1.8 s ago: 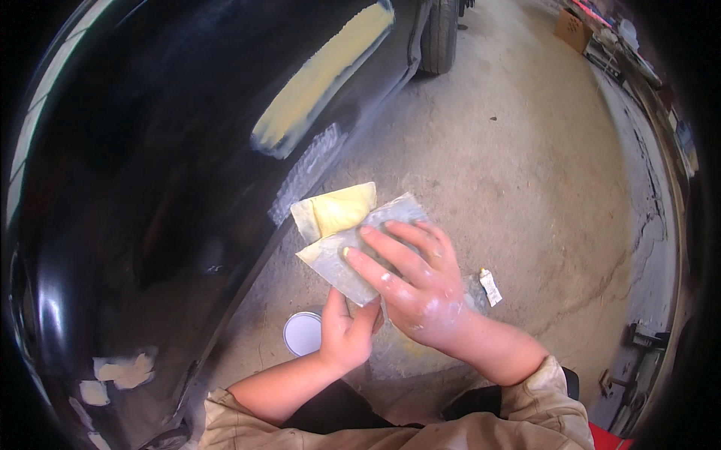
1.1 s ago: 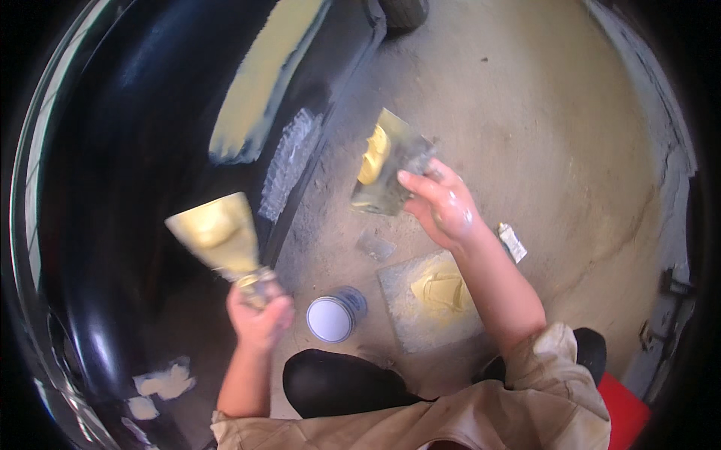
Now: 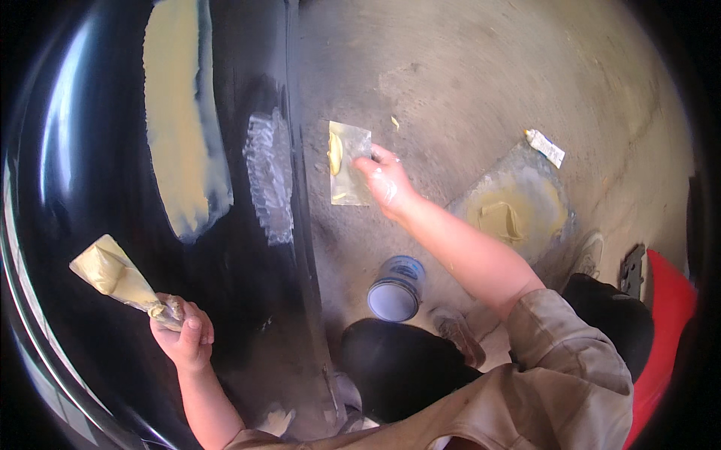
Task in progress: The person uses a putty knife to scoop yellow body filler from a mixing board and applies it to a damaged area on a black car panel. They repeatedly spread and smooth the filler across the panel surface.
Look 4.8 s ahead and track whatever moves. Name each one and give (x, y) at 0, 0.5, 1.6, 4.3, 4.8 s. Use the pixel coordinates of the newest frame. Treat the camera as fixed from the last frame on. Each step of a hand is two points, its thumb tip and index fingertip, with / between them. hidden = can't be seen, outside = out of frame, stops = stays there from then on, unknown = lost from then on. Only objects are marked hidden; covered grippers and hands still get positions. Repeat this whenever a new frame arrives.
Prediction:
wide putty knife with handle: (121, 281) (105, 302) (60, 238) hidden hidden
flat rectangular metal spreader: (349, 164) (358, 142) (301, 119) (271, 205) (274, 223)
left hand: (189, 319)/(170, 293) (173, 328)/(162, 311) (120, 273)/(109, 260) unknown
right hand: (353, 161)/(346, 155) (370, 134)/(361, 124) (307, 129)/(304, 118) (288, 223)/(268, 202) (293, 241)/(271, 221)

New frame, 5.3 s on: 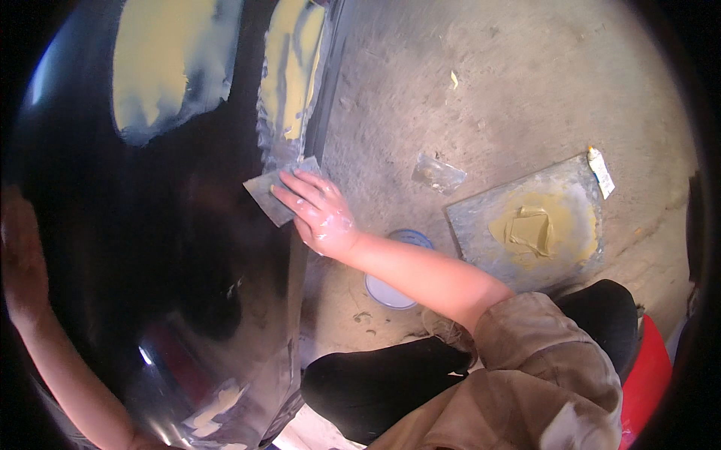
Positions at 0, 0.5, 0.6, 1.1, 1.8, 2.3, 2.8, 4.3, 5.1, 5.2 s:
wide putty knife with handle: hidden (37, 135) (127, 195) (408, 223) (332, 205) (349, 250) (332, 278) (373, 226) (411, 219) (404, 209)
flat rectangular metal spreader: (279, 190) (438, 59) (487, 41) (518, 237) (483, 149) (399, 271) (395, 288) (486, 143) (474, 199) (485, 167)
right hand: (305, 214)/(280, 189) (448, 99)/(435, 90) (506, 92)/(494, 61) (528, 262)/(512, 243) (492, 185)/(489, 167) (407, 253)/(397, 233) (401, 277)/(389, 249) (505, 175)/(507, 124) (497, 206)/(468, 176) (500, 180)/(481, 147)

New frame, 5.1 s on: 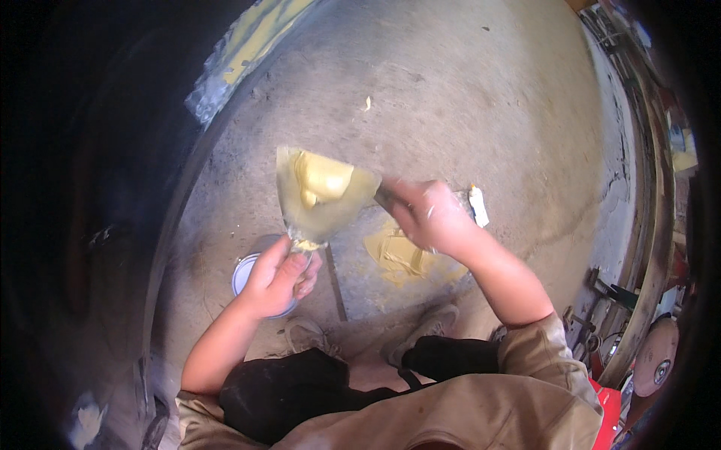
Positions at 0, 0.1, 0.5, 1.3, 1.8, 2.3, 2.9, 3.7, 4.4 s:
wide putty knife with handle: (319, 200) (314, 189) (290, 159) (296, 168) (167, 264) (89, 57) hidden hidden hidden
flat rectangular metal spreader: (383, 193) (395, 170) (336, 186) (409, 127) (342, 64) (300, 97) (254, 104) (225, 94) (220, 98)
left hand: (302, 253)/(315, 248) (304, 244)/(315, 238) (313, 235)/(305, 219) (305, 252)/(286, 222) (228, 349)/(194, 325) (117, 254)/(88, 190) (87, 114)/(74, 81) (64, 106)/(50, 80) unknown
right hand: (404, 203)/(384, 170) (407, 183)/(397, 151) (360, 217)/(331, 189) (429, 127)/(417, 109) (362, 65)/(345, 56) (326, 85)/(313, 81) (262, 104)/(265, 86) (227, 131)/(205, 134) (224, 127)/(204, 124)

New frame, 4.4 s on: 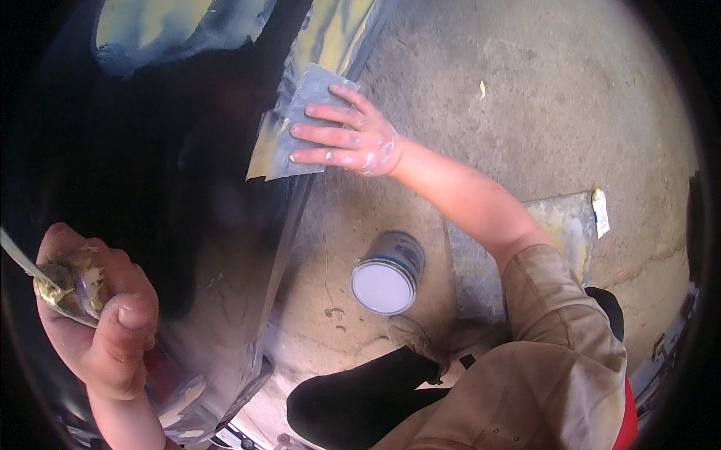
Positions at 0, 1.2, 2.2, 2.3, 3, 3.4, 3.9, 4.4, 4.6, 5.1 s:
wide putty knife with handle: (39, 273) (36, 269) (36, 164) (30, 177) (36, 167) (60, 168) (43, 214) (48, 200) (59, 171) (92, 106)
flat rectangular metal spreader: (311, 124) (321, 88) (343, 17) (335, 22) (374, 49) outside outside outside outside outside
left hand: (143, 305)/(103, 241) (144, 305)/(102, 249) (145, 284)/(118, 240) (144, 289)/(114, 234) (151, 287)/(123, 248) (155, 280)/(125, 240) (163, 298)/(119, 248) (160, 294)/(121, 243) (156, 282)/(127, 238) (106, 296)/(153, 234)
right hand: (324, 150)/(300, 156) (330, 122)/(302, 123) (365, 47)/(329, 48) (361, 49)/(324, 51) (395, 73)/(363, 72) (411, 5)/outside (393, 3)/outside (404, 18)/(370, 7) (414, 21)/(378, 14) (492, 23)/outside

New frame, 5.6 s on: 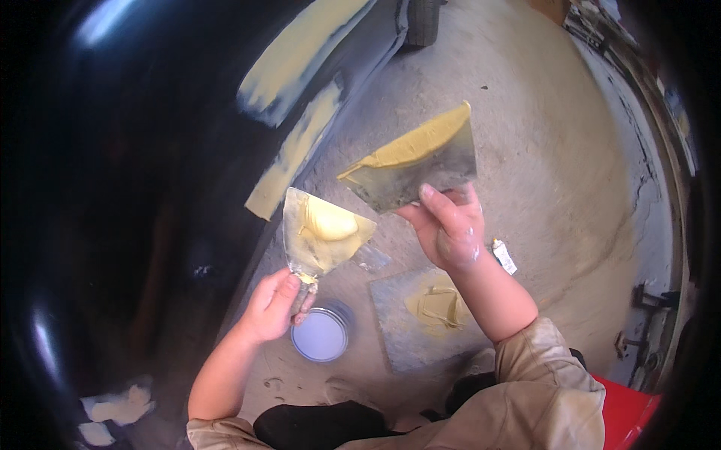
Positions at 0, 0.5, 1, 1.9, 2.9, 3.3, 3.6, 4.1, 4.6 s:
wide putty knife with handle: (319, 238) (326, 268) (329, 273) (291, 296) (241, 271) (205, 170) (212, 158) (272, 193) (277, 208)
flat rectangular metal spreader: (415, 161) (362, 246) (356, 258) (336, 297) (395, 178) (360, 133) (360, 122) (370, 132) (314, 180)
left hand: (291, 273)/(315, 286) (305, 301)/(321, 312) (310, 306)/(324, 313) (321, 316)/(322, 293) (243, 303)/(240, 286) (211, 212)/(210, 201) (220, 207)/(212, 208) (251, 218)/(256, 243) (255, 233)/(259, 255)
right hand: (426, 191)/(424, 154) (379, 266)/(351, 249) (389, 271)/(349, 256) (345, 284)/(332, 278) (413, 175)/(399, 165) (366, 138)/(362, 130) (366, 125)/(362, 119) (373, 145)/(373, 131) (348, 206)/(327, 174)

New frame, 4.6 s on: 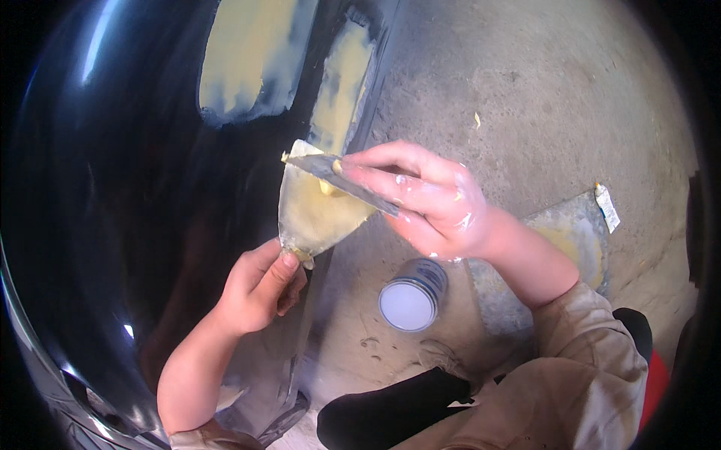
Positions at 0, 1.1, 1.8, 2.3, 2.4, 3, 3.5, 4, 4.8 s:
wide putty knife with handle: (315, 211) (320, 229) (342, 239) (325, 235) (327, 244) (38, 233) (71, 216) (84, 211) (81, 226)
flat rectangular metal spreader: (338, 182) (431, 239) (372, 281) (434, 261) (456, 200) (416, 80) (385, 45) (376, 64) (364, 101)
left hand: (292, 253)/(308, 267) (316, 276)/(373, 268) (356, 301)/(404, 284) (318, 280)/(370, 271) (308, 293)/(362, 277) (63, 317)/(97, 213) (54, 289)/(99, 202) (46, 304)/(96, 205) (45, 310)/(89, 223)
right hand: (397, 201)/(351, 173) (465, 262)/(432, 262) (411, 315)/(355, 296) (465, 263)/(430, 249) (479, 208)/(466, 200) (418, 79)/(412, 72) (394, 58)/(388, 46) (380, 80)/(378, 61) (370, 120)/(368, 94)

